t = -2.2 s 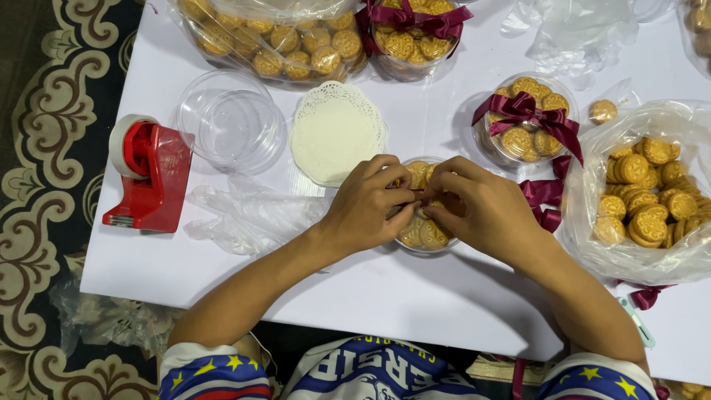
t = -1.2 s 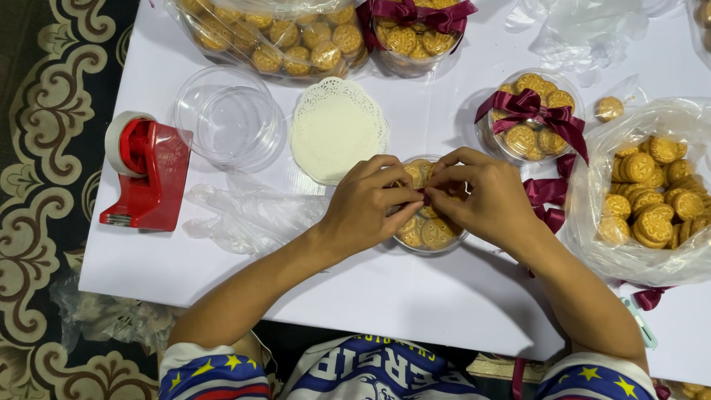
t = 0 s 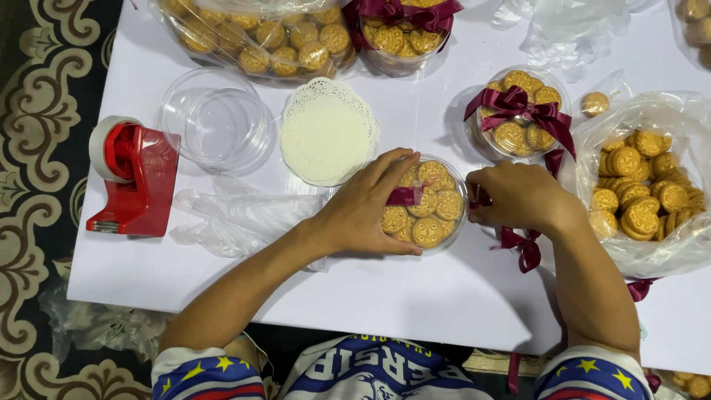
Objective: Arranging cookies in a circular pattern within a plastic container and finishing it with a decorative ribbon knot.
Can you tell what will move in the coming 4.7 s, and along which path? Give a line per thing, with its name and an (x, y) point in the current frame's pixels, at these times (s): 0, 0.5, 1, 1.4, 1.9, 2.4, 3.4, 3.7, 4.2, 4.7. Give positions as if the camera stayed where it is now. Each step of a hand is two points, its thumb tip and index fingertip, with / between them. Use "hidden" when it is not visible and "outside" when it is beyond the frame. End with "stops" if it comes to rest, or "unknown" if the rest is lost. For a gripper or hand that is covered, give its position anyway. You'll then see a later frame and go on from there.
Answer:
maroon ribbon strip: (407, 197) (406, 196) (408, 196) (409, 196) (414, 197) (419, 196) (430, 196) (431, 199) (428, 193) (423, 194)
left hand: (416, 254)/(416, 154) (414, 255)/(417, 157) (417, 254)/(420, 157) (416, 255)/(420, 154) (415, 254)/(421, 156) (421, 255)/(425, 204) (419, 251)/(412, 208) (416, 253)/(410, 208) (417, 252)/(411, 206) (412, 251)/(416, 204)
right hand: (480, 218)/(487, 205) (508, 211)/(515, 215) (445, 202)/(458, 203) (433, 201)/(453, 201) (435, 218)/(433, 206) (445, 211)/(432, 204) (457, 209)/(431, 167) (455, 208)/(436, 199) (445, 211)/(434, 204) (439, 211)/(431, 201)

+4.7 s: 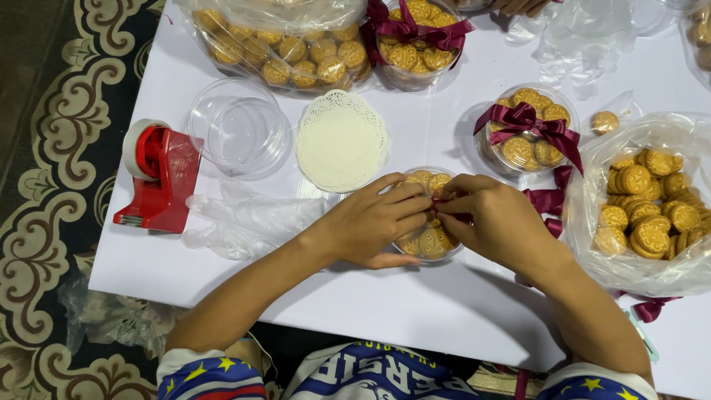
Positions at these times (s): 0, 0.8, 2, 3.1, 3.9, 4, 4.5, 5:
red tape dispenser: (160, 179) (164, 175) (167, 170) (170, 173) (178, 179) stops
maroon ribbon strip: (434, 206) (423, 205) (423, 202) (420, 204) (426, 208) (428, 208) (431, 207) (439, 210)
left hand: (421, 261)/(427, 215) (132, 184)/(126, 163) (141, 224)/(142, 225) (163, 230)/(159, 230) (318, 262)/(321, 230) (375, 248)/(382, 209) (434, 212)/(440, 146) (433, 213)/(440, 156)
right hand: (449, 223)/(441, 214) (450, 219)/(444, 207) (451, 218)/(444, 206) (449, 220)/(444, 207) (452, 222)/(445, 212) (451, 224)/(450, 216) (452, 225)/(450, 218) (440, 159)/(440, 147)

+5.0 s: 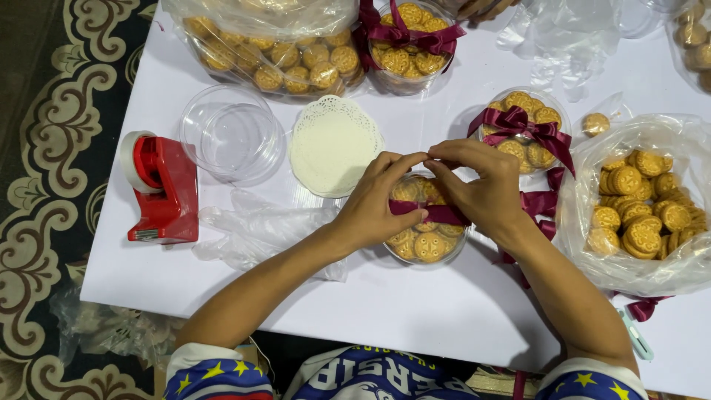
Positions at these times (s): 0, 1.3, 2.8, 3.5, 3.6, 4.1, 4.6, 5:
small piece of clear tape: (431, 157) (434, 209) (424, 208) stops
left hand: (422, 215)/(428, 159) (426, 217)/(427, 209) (424, 218)/(420, 202) (420, 221)/(419, 216) (419, 223)/(418, 218) (419, 223)/(419, 218) (423, 235)/(434, 216) (413, 248)/(429, 220)
right hand: (428, 162)/(427, 150) (446, 217)/(444, 211) (440, 218)/(438, 205) (438, 210)/(436, 201) (440, 209)/(436, 200) (437, 202)/(442, 193) (436, 190)/(439, 187) (447, 206)/(450, 198)

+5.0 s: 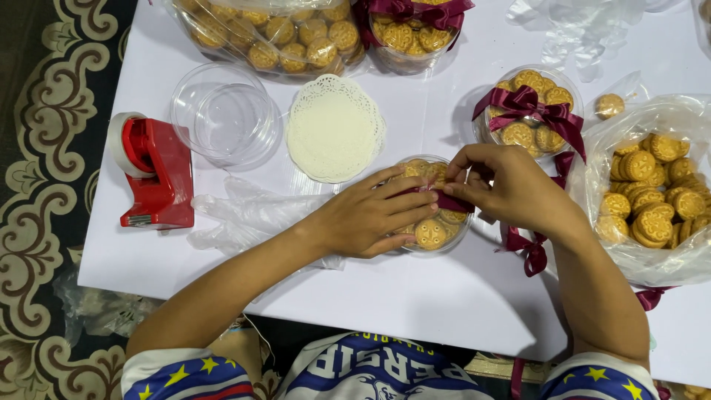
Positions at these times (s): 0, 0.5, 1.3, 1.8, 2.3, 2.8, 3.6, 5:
maroon ribbon strip: (442, 200) (421, 197) (416, 194) (416, 193) (421, 200) (418, 197) (425, 197) (425, 197)
maroon ribbon bow: (559, 182) (559, 182) (559, 182) hidden hidden hidden (503, 210) (440, 198)
left hand: (414, 238)/(432, 208) (393, 230)/(398, 175) (176, 213)/(133, 182) (169, 213)/(133, 174) (138, 194)/(141, 196) (129, 199)/(123, 183) (308, 209)/(310, 200) (429, 178)/(425, 177)
right hand: (451, 194)/(455, 185) (445, 207)/(448, 188) (442, 204)/(445, 189) (438, 203)/(441, 188) (445, 190)/(443, 192) (437, 201)/(447, 194) (508, 213)/(500, 209) (455, 204)/(458, 188)

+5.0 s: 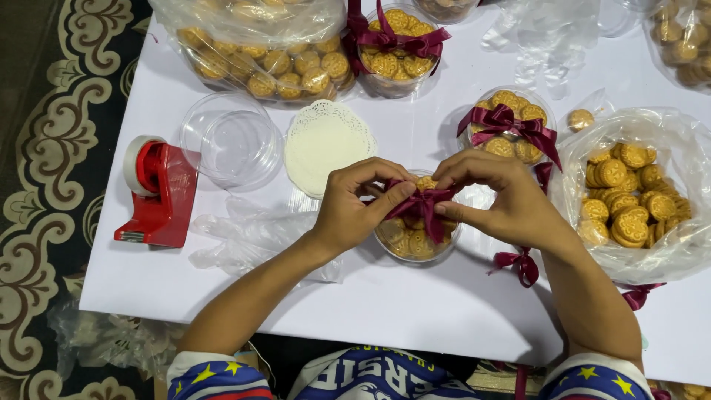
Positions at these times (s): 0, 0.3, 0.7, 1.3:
maroon ribbon bow: (422, 201) (419, 199) (426, 189) (426, 184)
left hand: (413, 186)/(409, 186) (408, 184)/(408, 184) (423, 200)/(409, 165) (405, 182)/(398, 160)
right hand: (439, 210)/(440, 194) (435, 198)/(438, 196) (440, 195)/(444, 195) (442, 187)/(434, 167)

